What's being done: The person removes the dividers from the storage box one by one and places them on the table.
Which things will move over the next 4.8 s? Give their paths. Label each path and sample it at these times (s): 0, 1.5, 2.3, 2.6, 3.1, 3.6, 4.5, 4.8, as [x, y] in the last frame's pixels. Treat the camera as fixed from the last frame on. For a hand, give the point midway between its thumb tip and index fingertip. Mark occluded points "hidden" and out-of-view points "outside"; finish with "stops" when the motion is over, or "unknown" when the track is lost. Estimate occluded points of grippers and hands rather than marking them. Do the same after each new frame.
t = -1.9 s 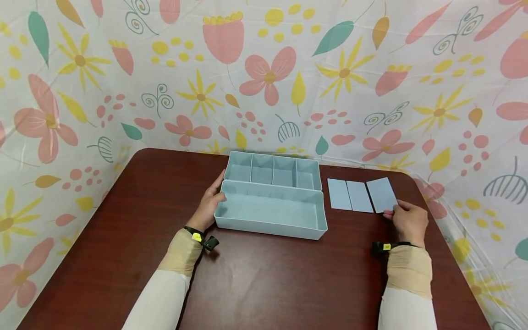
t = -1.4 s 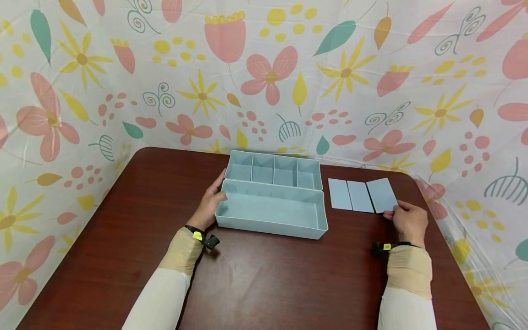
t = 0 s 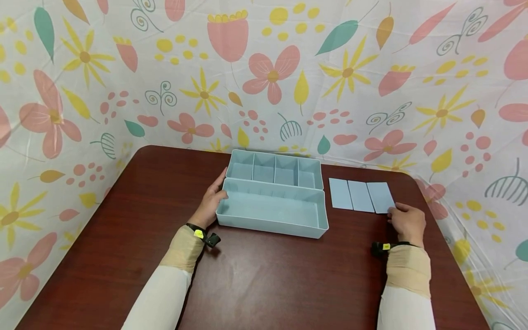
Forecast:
right hand: [402, 206] [343, 172] [309, 162] stops

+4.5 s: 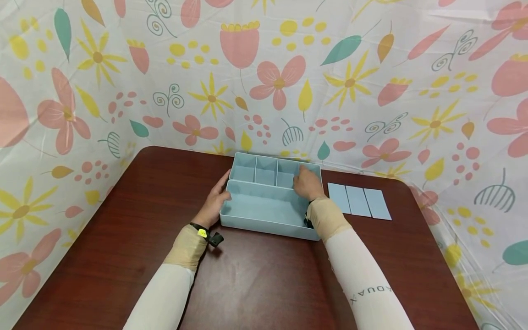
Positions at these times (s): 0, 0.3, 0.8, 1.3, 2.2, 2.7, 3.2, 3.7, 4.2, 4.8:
light blue plastic divider: [299, 171] [300, 172] [302, 171] [305, 166] [322, 163] [339, 180] [360, 189] [373, 198] [376, 208] [355, 225]
right hand: [307, 170] [308, 170] [307, 171] [311, 166] [331, 157] [347, 169] [369, 176] [380, 184] [387, 203] [367, 225]

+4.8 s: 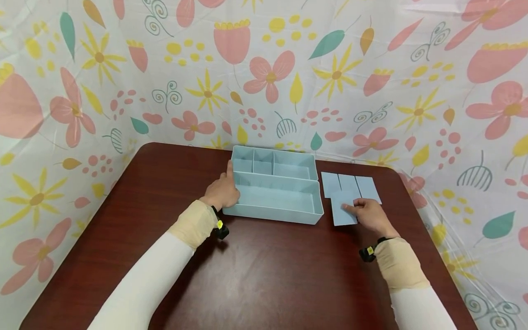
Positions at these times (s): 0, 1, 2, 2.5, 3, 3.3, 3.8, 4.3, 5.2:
light blue plastic divider: [343, 207] [337, 213] [335, 214] [335, 215] [331, 203] stops
right hand: [357, 209] [349, 213] [351, 212] [350, 211] [324, 184] [300, 171] [282, 160] stops

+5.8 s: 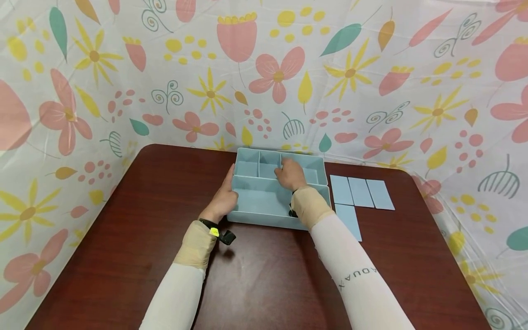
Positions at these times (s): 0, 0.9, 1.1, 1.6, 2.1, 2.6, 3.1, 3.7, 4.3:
light blue plastic divider: [281, 164] [286, 162] [287, 161] [288, 157] [290, 163] [296, 170] [308, 176] [353, 184] [374, 207]
right hand: [286, 171] [289, 160] [291, 159] [293, 153] [301, 157] [308, 162] [321, 169] [368, 184] [390, 205]

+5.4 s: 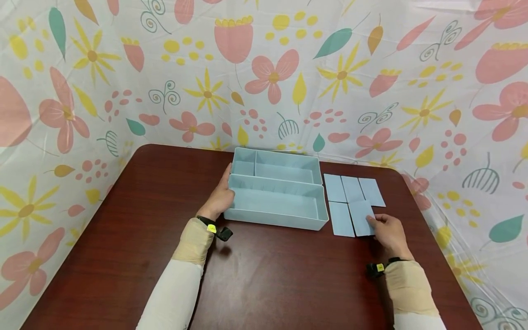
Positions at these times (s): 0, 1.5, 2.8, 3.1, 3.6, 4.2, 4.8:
right hand: [378, 217] [378, 219] [318, 173] [294, 165] [269, 163] [262, 166] [262, 166]

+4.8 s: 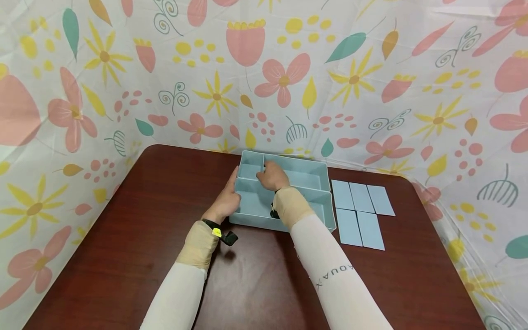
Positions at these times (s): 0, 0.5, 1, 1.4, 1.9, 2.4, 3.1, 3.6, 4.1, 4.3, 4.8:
light blue plastic divider: [264, 166] [265, 165] [267, 162] [270, 162] [276, 160] [291, 171] [334, 182] [372, 201] [399, 224] [398, 230] [394, 230]
right hand: [269, 169] [269, 164] [273, 161] [280, 155] [288, 153] [303, 165] [350, 187] [388, 208] [414, 230] [413, 235] [413, 235]

